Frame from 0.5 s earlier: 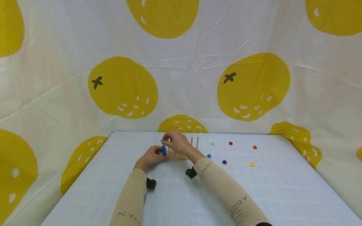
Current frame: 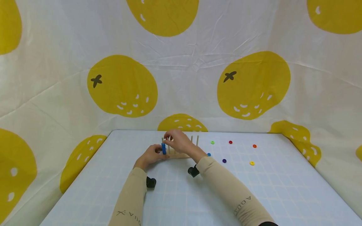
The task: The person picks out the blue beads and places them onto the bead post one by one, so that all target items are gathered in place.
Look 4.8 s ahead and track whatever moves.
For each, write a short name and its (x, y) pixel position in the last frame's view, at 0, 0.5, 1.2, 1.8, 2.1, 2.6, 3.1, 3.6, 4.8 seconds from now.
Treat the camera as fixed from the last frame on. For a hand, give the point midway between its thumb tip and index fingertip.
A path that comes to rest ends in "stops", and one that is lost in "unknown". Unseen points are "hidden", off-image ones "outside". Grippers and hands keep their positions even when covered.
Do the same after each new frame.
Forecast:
blue bead: (209, 154) (209, 154) (209, 154) (209, 154) (209, 155) (208, 155) (202, 151) (192, 148) (163, 135)
right hand: (162, 141) (177, 139) (204, 146) (210, 155) (210, 157) (208, 158) (201, 155) (191, 152) (162, 138)

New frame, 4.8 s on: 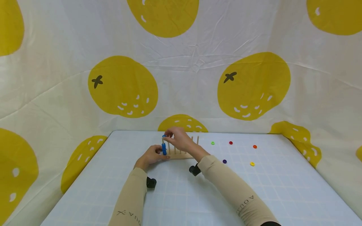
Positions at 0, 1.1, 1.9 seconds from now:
right hand: (163, 139) (161, 142) (170, 139)

